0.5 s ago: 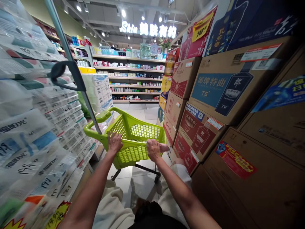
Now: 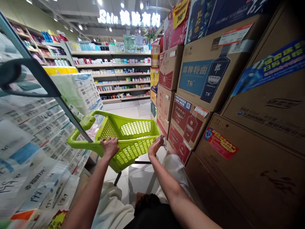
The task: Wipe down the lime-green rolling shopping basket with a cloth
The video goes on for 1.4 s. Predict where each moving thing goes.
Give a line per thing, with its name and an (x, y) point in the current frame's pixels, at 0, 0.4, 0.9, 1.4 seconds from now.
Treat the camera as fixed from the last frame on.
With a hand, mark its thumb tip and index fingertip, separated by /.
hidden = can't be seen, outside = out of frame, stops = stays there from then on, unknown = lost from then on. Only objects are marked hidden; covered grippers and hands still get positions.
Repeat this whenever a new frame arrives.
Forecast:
pale pink cloth: (161, 139) (154, 140) (147, 138) (136, 136)
right hand: (154, 142)/(157, 135) (150, 143)/(150, 137) (143, 144)/(141, 139) (135, 142)/(132, 136)

